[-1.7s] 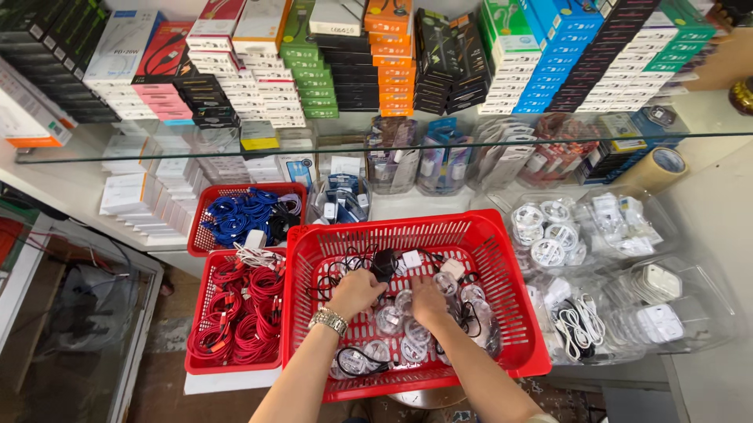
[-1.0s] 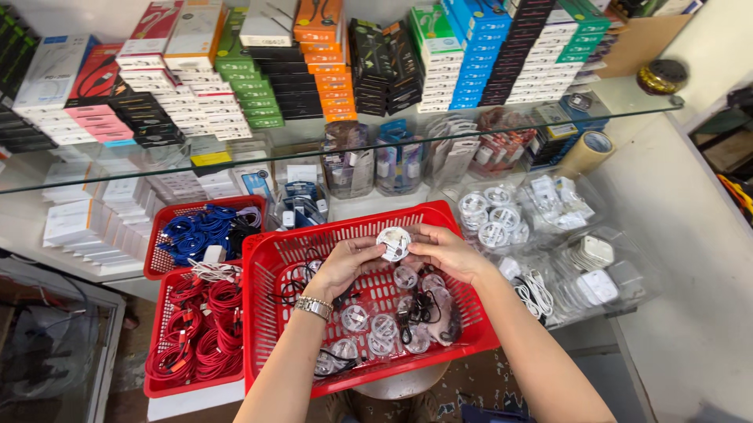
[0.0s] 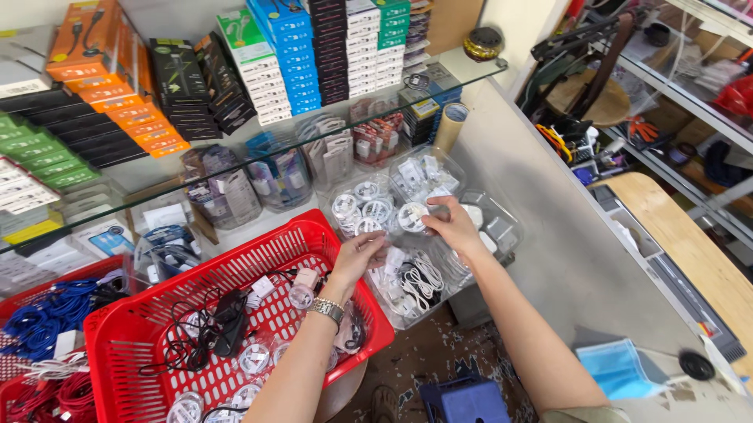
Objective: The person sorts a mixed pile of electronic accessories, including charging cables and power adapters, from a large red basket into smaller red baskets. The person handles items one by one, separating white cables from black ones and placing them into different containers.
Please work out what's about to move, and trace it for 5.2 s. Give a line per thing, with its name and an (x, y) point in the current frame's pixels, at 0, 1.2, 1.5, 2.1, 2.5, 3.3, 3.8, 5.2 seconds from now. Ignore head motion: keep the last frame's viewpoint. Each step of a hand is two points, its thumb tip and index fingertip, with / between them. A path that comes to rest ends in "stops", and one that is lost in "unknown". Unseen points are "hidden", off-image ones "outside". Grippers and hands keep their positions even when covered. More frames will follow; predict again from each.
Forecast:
coiled white cable on round holder: (412, 216) (347, 239) (347, 239) hidden hidden hidden hidden hidden
black power adapter with bundled cord: (231, 307) (202, 302) (157, 241) (215, 289) (206, 289) (203, 317) (210, 327) (304, 362)
black plug-in charger with long cord: (228, 336) (228, 336) (228, 336) (228, 336) (228, 336) (228, 336) (228, 336) (197, 318)
left hand: (380, 240)/(384, 233) (223, 311)/(221, 300) (174, 238)/(188, 236) (213, 297)/(225, 267) (217, 293)/(235, 276) (211, 270)/(226, 249) (239, 281)/(246, 271) (196, 314)/(180, 270)
right hand: (423, 220)/(425, 205) (252, 302)/(243, 290) (200, 308)/(196, 301) (196, 229)/(190, 242) (207, 221)/(198, 229) (226, 214)/(223, 229) (228, 219)/(229, 233) (223, 311)/(213, 298)

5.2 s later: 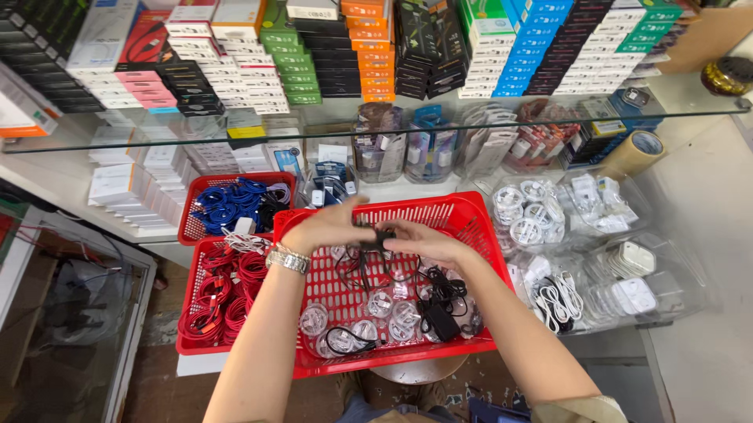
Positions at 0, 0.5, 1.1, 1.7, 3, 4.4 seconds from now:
black plug-in charger with long cord: (369, 242) (330, 217) (372, 293) (320, 269) (364, 254) (356, 275)
left hand: (376, 239)/(367, 196) (317, 220)/(313, 201) (396, 250)/(401, 251) (298, 208)/(315, 213) (337, 197)/(358, 193) (364, 222)/(371, 236)
right hand: (391, 246)/(380, 231) (466, 186)/(472, 196) (432, 158)/(426, 172) (482, 187)/(471, 193) (362, 232)/(364, 224) (399, 186)/(401, 192)

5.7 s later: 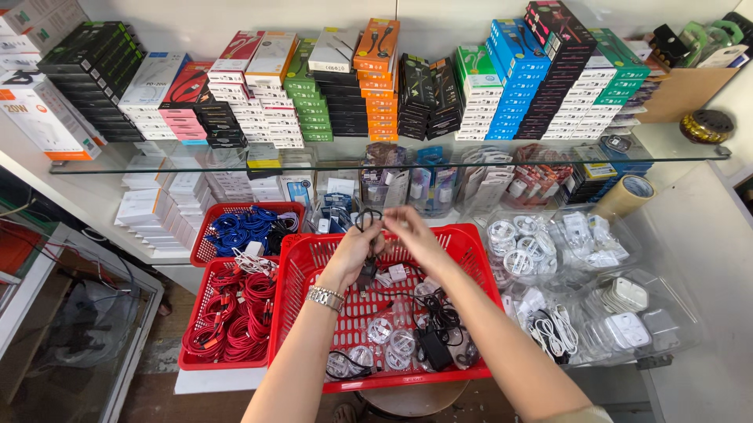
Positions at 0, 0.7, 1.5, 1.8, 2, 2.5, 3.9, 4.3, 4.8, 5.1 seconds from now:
black plug-in charger with long cord: (367, 271) (376, 281) (360, 269) (366, 299) (364, 295) (360, 297) (353, 268) (356, 265) (353, 271) (371, 256)
left hand: (380, 221)/(385, 230) (376, 227)/(388, 244) (357, 255)/(368, 252) (373, 228)/(380, 220) (370, 217)/(382, 225) (341, 199)/(354, 209) (328, 218)/(346, 214) (361, 235)/(379, 236) (334, 222)/(348, 222) (368, 239)/(369, 242)
right hand: (386, 221)/(383, 215) (388, 221)/(382, 218) (434, 172)/(432, 176) (374, 203)/(373, 207) (386, 203)/(388, 208) (433, 221)/(429, 221) (375, 252)/(384, 256) (375, 250)/(377, 248) (372, 261)/(369, 260) (380, 264)/(381, 266)

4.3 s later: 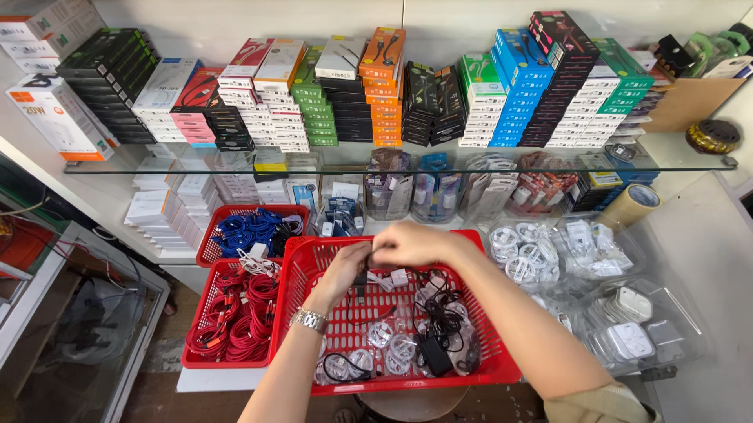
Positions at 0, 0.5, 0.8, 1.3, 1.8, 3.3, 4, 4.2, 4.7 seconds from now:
black plug-in charger with long cord: (360, 275) (357, 281) (375, 267) (356, 292) (369, 283) (361, 271) (348, 274) (356, 269) (368, 298)
left hand: (365, 245)/(383, 247) (340, 232)/(353, 232) (372, 250)/(374, 253) (349, 240)/(359, 250) (377, 257)/(378, 273) (358, 219)/(370, 223) (343, 223)/(353, 240) (353, 221)/(365, 229) (369, 249)/(373, 268)
right hand: (379, 261)/(381, 259) (376, 272)/(373, 270) (383, 275)/(384, 277) (389, 250)/(384, 255) (388, 261)/(387, 262) (371, 272)/(373, 273) (400, 248)/(395, 251) (366, 279)/(365, 291) (396, 237)/(390, 236)

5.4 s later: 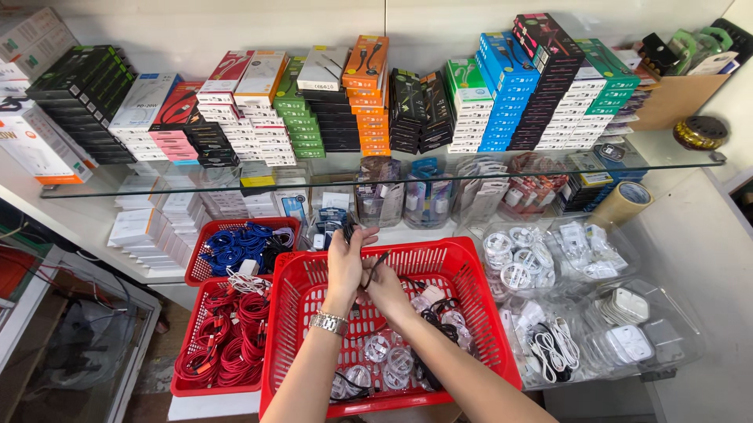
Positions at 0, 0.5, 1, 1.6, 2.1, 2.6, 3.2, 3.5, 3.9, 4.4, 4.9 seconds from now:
black plug-in charger with long cord: (361, 282) (371, 294) (362, 288) (355, 277) (342, 273) (347, 276) (342, 284) (349, 264) (354, 273) (367, 263) (373, 275)
left hand: (356, 230)/(358, 231) (357, 239)/(383, 257) (349, 238)/(362, 249) (354, 230)/(367, 240) (363, 238)/(362, 247) (360, 262)/(361, 250) (353, 263)/(355, 251) (357, 255)/(359, 241) (359, 260)/(357, 243) (349, 251)/(360, 241) (371, 240)/(374, 234)
right hand: (358, 266)/(356, 270) (370, 243)/(365, 245) (381, 250)/(378, 250) (374, 248)/(361, 238) (361, 252)/(353, 250) (368, 257)/(359, 257) (371, 265)/(359, 239) (366, 260)/(360, 237) (369, 257)/(374, 243) (382, 240)/(385, 234) (390, 242)/(385, 243)

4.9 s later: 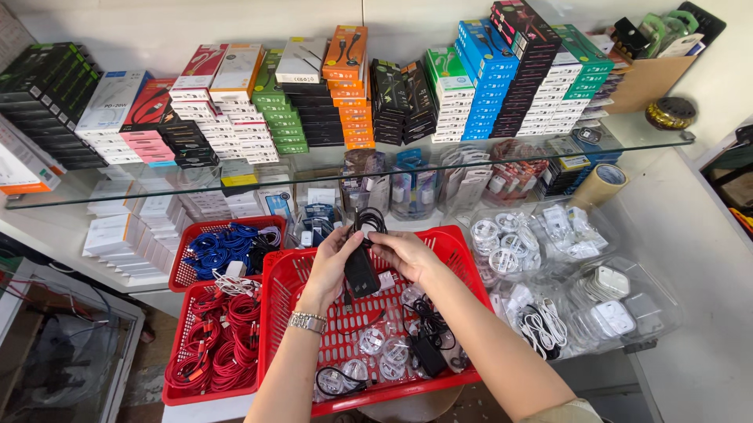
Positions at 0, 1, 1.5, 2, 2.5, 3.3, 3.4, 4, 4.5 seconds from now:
black plug-in charger with long cord: (360, 270) (350, 287) (330, 289) (335, 294) (361, 280) (364, 286) (360, 289) (338, 285) (345, 286)
left hand: (357, 235)/(359, 229) (363, 253)/(367, 260) (343, 251)/(343, 260) (348, 256)/(349, 270) (370, 237)/(376, 249) (365, 243)/(366, 253) (365, 242)/(366, 253) (340, 239)/(342, 248) (349, 240)/(344, 245)
right hand: (376, 236)/(371, 237) (370, 231)/(364, 228) (428, 252)/(429, 252) (442, 284)/(441, 284) (390, 238)/(388, 226) (383, 240)/(382, 226) (395, 239)/(391, 224) (413, 245)/(425, 242) (368, 244)/(370, 232)

